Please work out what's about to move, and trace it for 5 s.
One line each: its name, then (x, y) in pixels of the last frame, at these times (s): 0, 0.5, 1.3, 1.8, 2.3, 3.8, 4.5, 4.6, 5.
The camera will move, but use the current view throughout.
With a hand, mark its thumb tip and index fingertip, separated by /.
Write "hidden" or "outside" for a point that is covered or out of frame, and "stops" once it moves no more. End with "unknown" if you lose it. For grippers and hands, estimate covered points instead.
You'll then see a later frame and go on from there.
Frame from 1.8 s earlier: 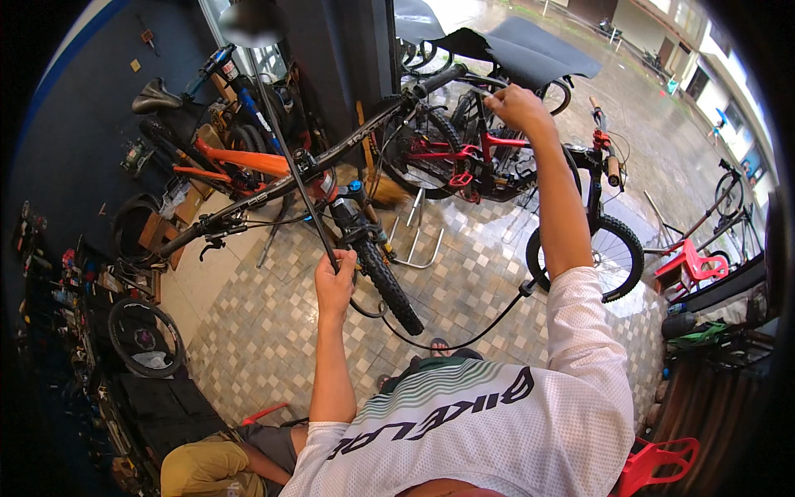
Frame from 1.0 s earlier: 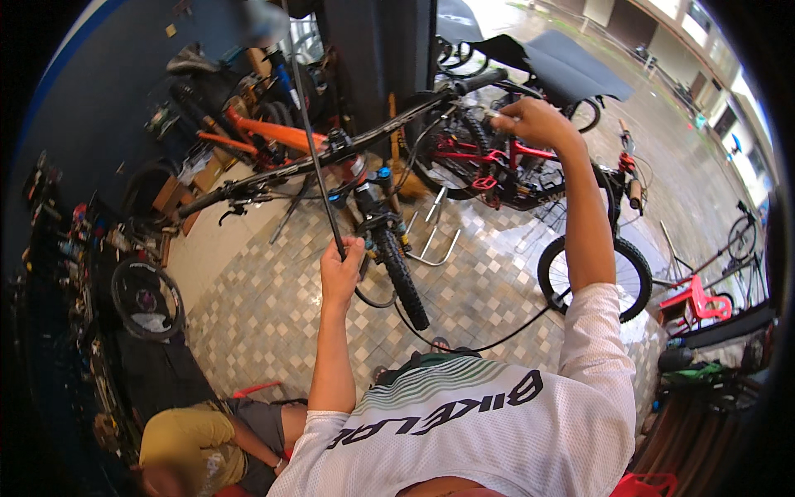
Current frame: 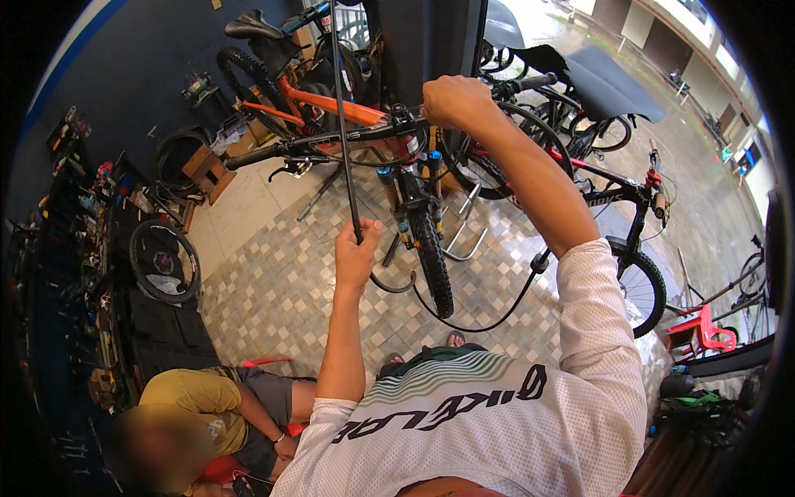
black air hose: (358, 232) (354, 236) (358, 239) (353, 238) (280, 210) (239, 225) (245, 231) stops
metal air blow gun: (424, 111) (421, 122) (452, 148) (454, 174) (395, 202) (371, 224) (341, 196) (327, 184) (319, 185)
orange mountain bike: (363, 116) (363, 116) (363, 116) (363, 116) (363, 116) (363, 118) (353, 114) (353, 112) (325, 106)
left hand: (378, 222)/(375, 229) (374, 224)/(372, 231) (378, 229)/(376, 236) (372, 228)/(369, 235) (293, 197)/(297, 208) (249, 212)/(240, 216) (256, 218)/(248, 221) stops
right hand: (442, 110)/(441, 108) (440, 120)/(440, 115) (452, 157)/(466, 155) (451, 178)/(463, 177) (394, 212)/(396, 192) (373, 235)/(379, 222) (342, 209)/(359, 197) (332, 196)/(355, 179) (307, 195)/(320, 174)

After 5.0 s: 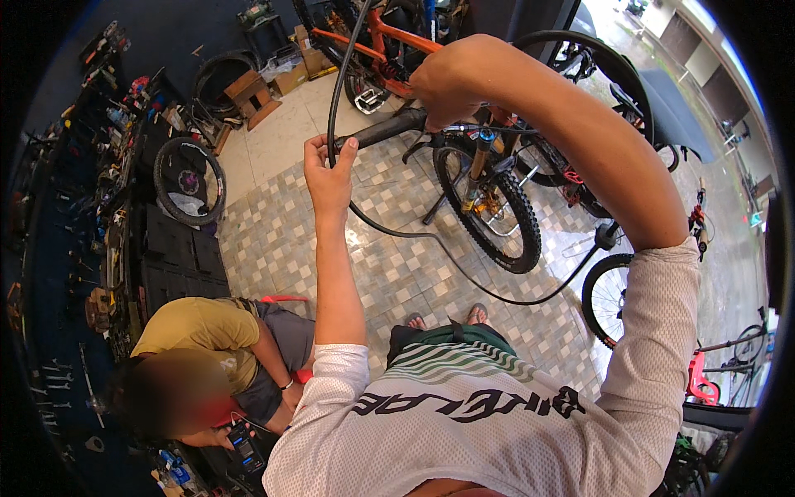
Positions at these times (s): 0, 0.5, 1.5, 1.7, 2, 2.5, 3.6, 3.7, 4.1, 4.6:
black air hose: (332, 154) (329, 153) (401, 166) (415, 162) (433, 186) (431, 190) (434, 190) (435, 190) (430, 192) (405, 161)
metal air blow gun: (455, 117) (443, 116) (501, 276) (483, 250) (476, 235) (472, 230) (474, 231) (474, 232) (474, 229) (484, 283)
orange mountain bike: (425, 46) (443, 55) (481, 85) stops
left hand: (354, 140)/(336, 141) (350, 138)/(333, 139) (393, 155)/(404, 135) (414, 164)/(417, 156) (441, 187)/(425, 179) (442, 192)/(422, 183) (444, 195)/(428, 184) (444, 195)/(429, 184) (438, 197)/(424, 185) (414, 153)/(402, 143)
right hand: (441, 122)/(455, 106) (452, 131)/(472, 118) (501, 280)/(503, 282) (482, 248)/(484, 254) (476, 233)/(477, 238) (474, 231)/(473, 236) (474, 231)/(473, 236) (474, 231)/(474, 236) (474, 228)/(473, 233) (482, 280)/(484, 290)

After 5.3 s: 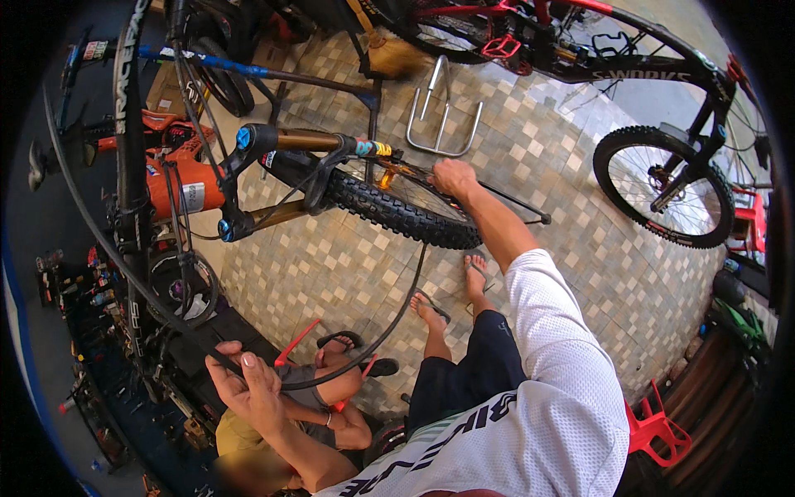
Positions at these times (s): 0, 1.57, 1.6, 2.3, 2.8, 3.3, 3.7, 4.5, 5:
black air hose: (234, 367) (238, 390) (237, 391) (235, 407) (236, 415) (248, 402) (248, 391) (258, 368) (261, 369)
metal air blow gun: (430, 175) (402, 167) (402, 167) (387, 185) (425, 212) (469, 205) (421, 172) (427, 168) (459, 186)
left hand: (243, 355)/(234, 348) (247, 370)/(242, 366) (247, 371)/(242, 367) (241, 387)/(237, 379) (241, 396)/(235, 385) (251, 382)/(247, 372) (256, 370)/(252, 367) (267, 344)/(262, 343) (271, 345)/(266, 344)
right hand: (430, 181)/(443, 179) (407, 174)/(411, 164) (407, 174)/(410, 164) (391, 200)/(401, 191) (427, 229)/(437, 216) (468, 217)/(485, 213) (421, 179)/(434, 178) (427, 169)/(436, 169) (459, 190)/(469, 189)

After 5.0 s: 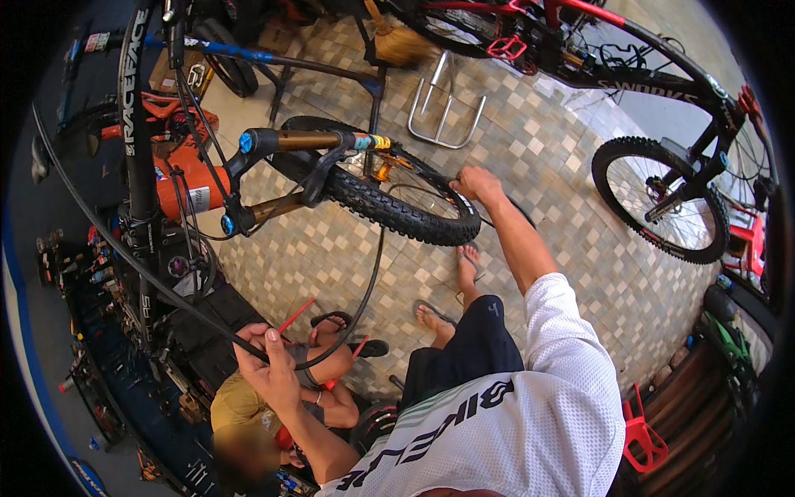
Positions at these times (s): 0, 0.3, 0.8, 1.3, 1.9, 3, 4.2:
black air hose: (258, 353) (262, 353) (338, 304) (393, 244) (368, 250) (357, 244) (350, 233)
metal air blow gun: (455, 183) (484, 199) (482, 208) (493, 216) (486, 266) (482, 208) (483, 209)
orange mountain bike: (181, 176) (181, 176) (181, 176) (181, 165) (181, 158) (180, 159) (183, 150)
left hand: (269, 331)/(264, 330) (270, 331)/(266, 330) (365, 281)/(366, 273) (430, 230)/(419, 222) (395, 222)/(383, 223) (378, 214)/(377, 217) (373, 206)/(371, 216)
right hand: (454, 186)/(464, 185) (485, 203)/(488, 201) (481, 214)/(490, 212) (492, 223)/(500, 223) (498, 277)/(502, 273) (486, 212)/(487, 208) (486, 208)/(487, 208)

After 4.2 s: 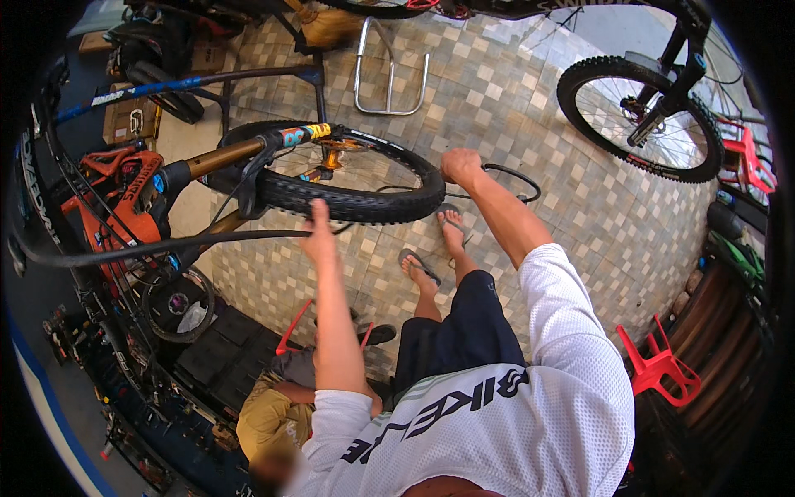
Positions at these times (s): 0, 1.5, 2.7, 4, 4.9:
black air hose: (304, 234) (275, 351) (290, 382) (296, 396) (208, 455)
metal air blow gun: (445, 170) (457, 235) (439, 188) (310, 224) (270, 267)
orange mountain bike: (122, 209) (132, 156) stops
left hand: (318, 200)/(323, 210) (281, 339)/(283, 328) (303, 371)/(304, 367) (302, 389)/(304, 385) (201, 457)/(204, 448)
right hand: (447, 167)/(450, 167) (453, 239)/(465, 239) (431, 189)/(445, 192) (307, 233)/(322, 223) (269, 273)/(276, 276)

